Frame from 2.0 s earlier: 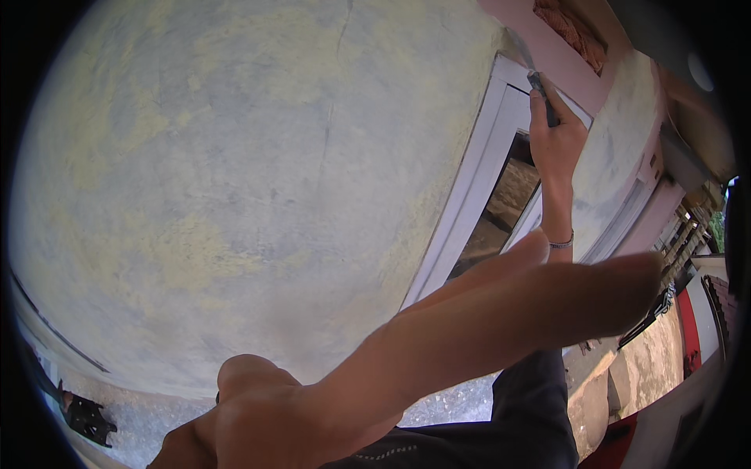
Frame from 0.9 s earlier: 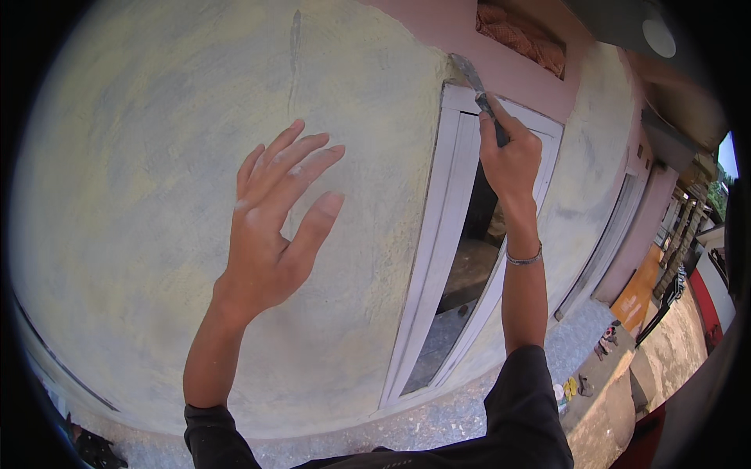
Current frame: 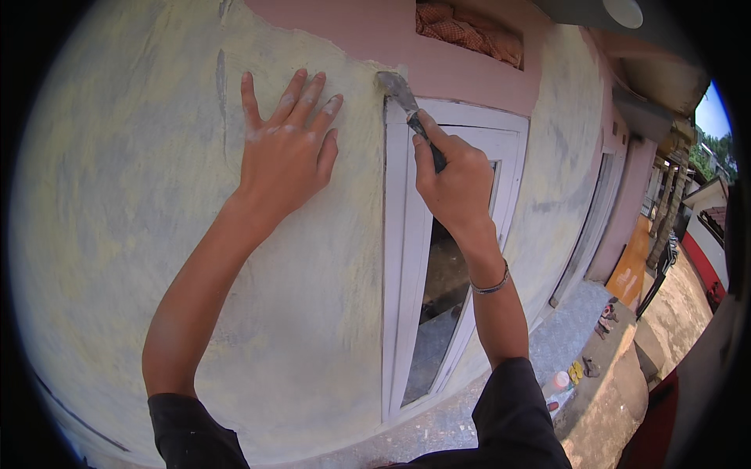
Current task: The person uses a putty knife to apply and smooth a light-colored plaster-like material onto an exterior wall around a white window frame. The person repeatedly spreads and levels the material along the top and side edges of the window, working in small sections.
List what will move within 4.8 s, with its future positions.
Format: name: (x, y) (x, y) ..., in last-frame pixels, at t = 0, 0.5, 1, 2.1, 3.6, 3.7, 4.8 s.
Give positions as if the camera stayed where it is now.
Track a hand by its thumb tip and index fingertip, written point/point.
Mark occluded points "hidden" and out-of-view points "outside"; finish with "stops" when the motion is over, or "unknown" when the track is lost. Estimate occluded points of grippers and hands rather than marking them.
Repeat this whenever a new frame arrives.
putty knife with dark handle: (412, 114) (411, 106) (409, 102) (416, 101) (423, 110) (424, 109) (445, 78)
left hand: (323, 132)/(333, 102) (295, 148)/(297, 110) (310, 168)/(301, 109) unknown
right hand: (420, 140)/(421, 114) (418, 133)/(422, 107) (416, 132)/(418, 106) (423, 128)/(427, 107) (433, 122)/(435, 101) (433, 122)/(435, 100) (452, 97)/(453, 78)

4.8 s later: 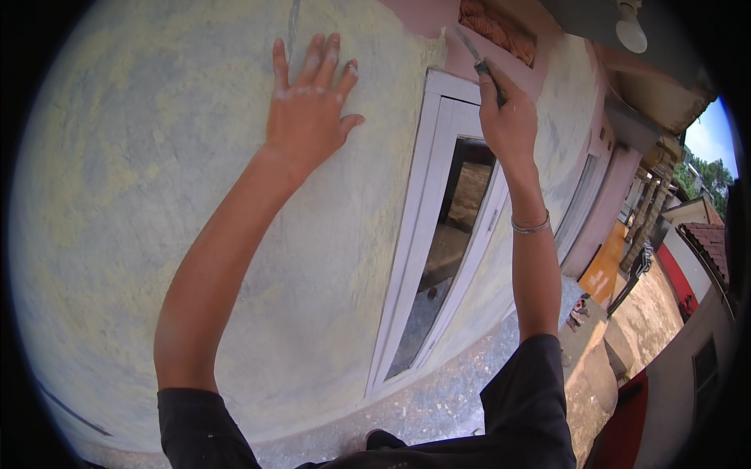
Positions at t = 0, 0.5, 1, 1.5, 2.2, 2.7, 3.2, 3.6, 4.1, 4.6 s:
putty knife with dark handle: (479, 63) (458, 58) (459, 60) (460, 65) (459, 91) (461, 72) (464, 69) (462, 79) (464, 84) (472, 63)
right hand: (484, 79)/(484, 64) (460, 78)/(461, 59) (464, 69)/(464, 53) (465, 77)/(465, 61) (464, 104)/(464, 86) (466, 86)/(467, 67) (467, 89)/(469, 70) (467, 91)/(468, 75) (469, 93)/(471, 78) (476, 85)/(477, 70)

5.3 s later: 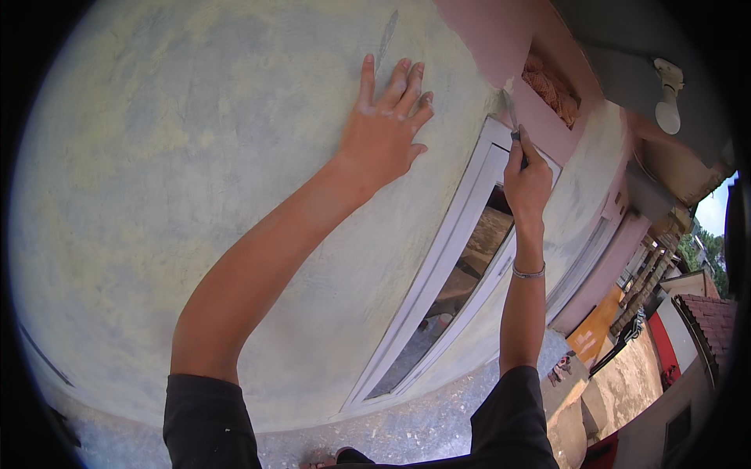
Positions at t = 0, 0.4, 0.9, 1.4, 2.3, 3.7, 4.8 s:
putty knife with dark handle: (515, 129) (524, 112) (487, 197) (469, 243) (438, 310) (500, 118) (501, 124)
right hand: (520, 135)/(523, 119) (523, 132)/(526, 116) (496, 225)/(492, 207) outside (440, 331)/(443, 308) (495, 127)/(498, 117) (503, 137)/(502, 127)

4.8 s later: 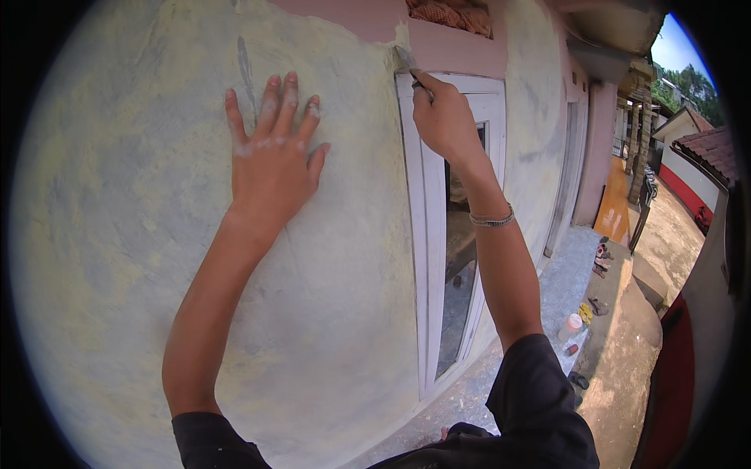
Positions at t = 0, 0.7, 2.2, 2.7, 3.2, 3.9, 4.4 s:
putty knife with dark handle: (414, 74) (416, 50) (415, 42) (417, 28) (419, 36) (417, 301) (465, 360)
right hand: (422, 85)/(418, 76) (424, 67)/(417, 47) (426, 51)/(415, 33) (427, 45)/(418, 28) (428, 53)/(419, 37) (433, 307)/(422, 287) (466, 368)/(454, 361)

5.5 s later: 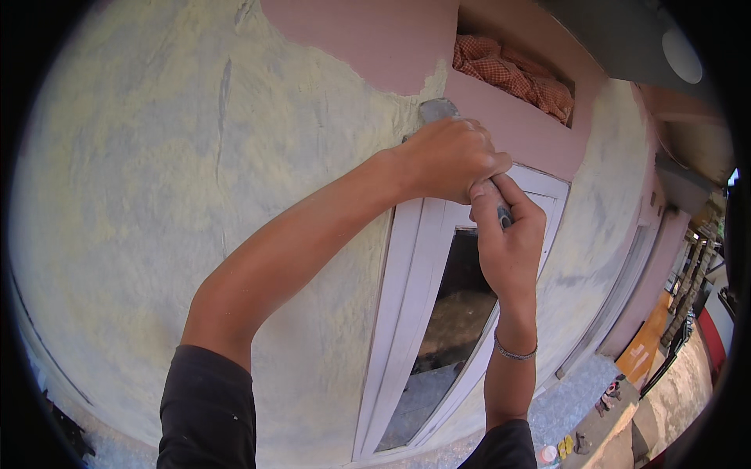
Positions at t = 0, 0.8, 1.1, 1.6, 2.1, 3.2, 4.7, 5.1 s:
putty knife with dark handle: (467, 159) (466, 148) (468, 149) (469, 148) (475, 135) (477, 124) (344, 460) (349, 401)
left hand: (474, 181)/(479, 168) (467, 188)/(475, 167) (469, 185)/(478, 165) (471, 184)/(479, 162) (478, 168)/(488, 149) (488, 154)/(494, 138) (352, 464)/(355, 456) (356, 411)/(362, 398)
right hand: (478, 182)/(473, 175) (478, 173)/(464, 175) (483, 170)/(469, 178) (486, 165)/(472, 171) (497, 150)/(480, 156) (501, 136)/(488, 143) outside/(347, 457) (357, 424)/(359, 407)

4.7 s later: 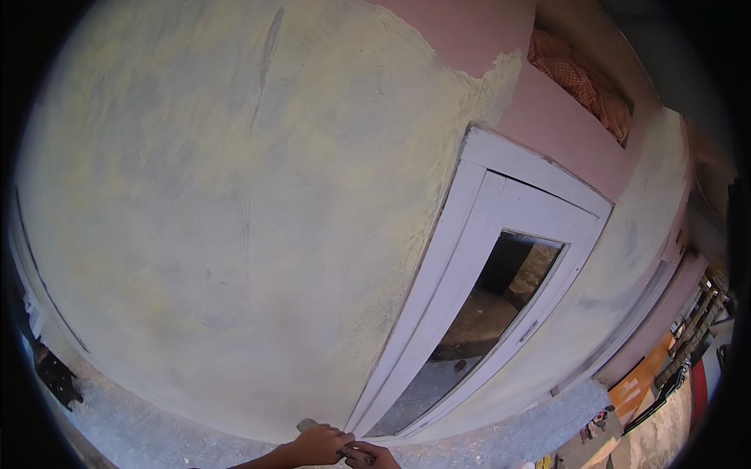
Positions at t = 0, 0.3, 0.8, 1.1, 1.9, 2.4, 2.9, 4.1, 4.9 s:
putty knife with dark handle: (336, 444) (353, 387) (333, 372) (312, 328) (371, 350) (410, 137) (360, 78) (523, 142) (502, 117)
left hand: (343, 449)/(347, 441) (359, 398)/(368, 386) (340, 383)/(344, 377) (325, 345)/(327, 339) (376, 368)/(387, 362) (322, 106)/(335, 52) (318, 62)/(324, 32) (313, 124)/(300, 68) (312, 125)/(301, 71)
right hand: (342, 458)/(339, 441) (358, 413)/(363, 395) (329, 393)/(334, 383) (309, 358)/(321, 334) (365, 390)/(381, 372) (429, 194)/(434, 139) (379, 113)/(377, 77) (528, 158)/(528, 128) (522, 145)/(514, 113)

